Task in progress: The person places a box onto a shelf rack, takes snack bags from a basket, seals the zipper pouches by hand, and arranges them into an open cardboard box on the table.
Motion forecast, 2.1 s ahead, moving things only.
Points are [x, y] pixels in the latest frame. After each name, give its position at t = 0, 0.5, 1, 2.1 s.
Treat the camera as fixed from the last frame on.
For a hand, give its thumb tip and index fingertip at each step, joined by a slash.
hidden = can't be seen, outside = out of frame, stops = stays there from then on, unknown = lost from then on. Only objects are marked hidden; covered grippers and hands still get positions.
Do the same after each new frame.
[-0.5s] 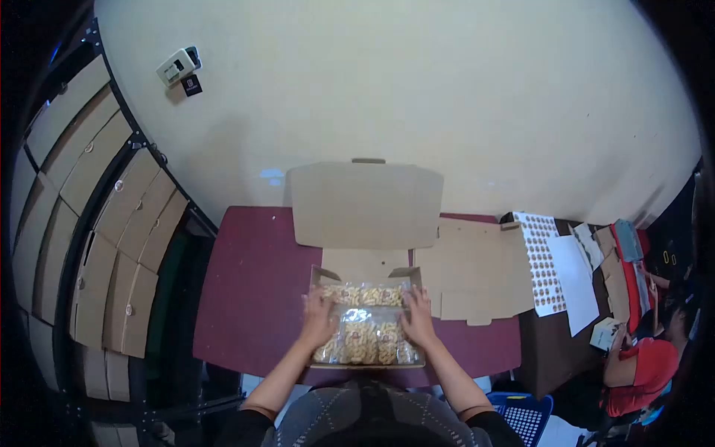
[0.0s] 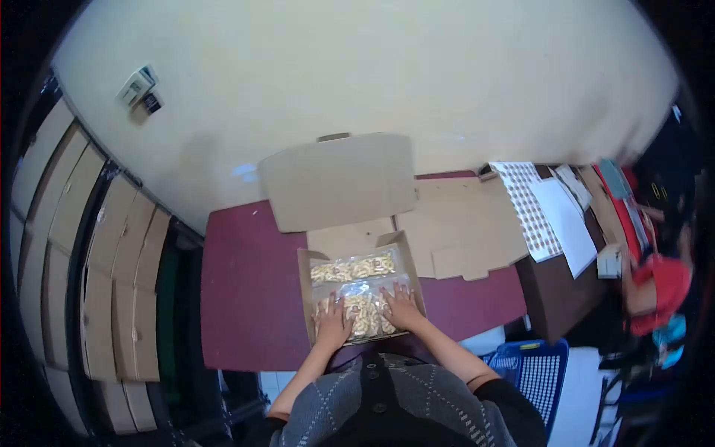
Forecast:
left hand: [355, 319]/[345, 298] [362, 321]/[358, 304] [356, 331]/[359, 313] [347, 331]/[352, 310]
right hand: [380, 313]/[382, 290] [389, 328]/[390, 315] [392, 326]/[393, 319] [359, 323]/[372, 296]

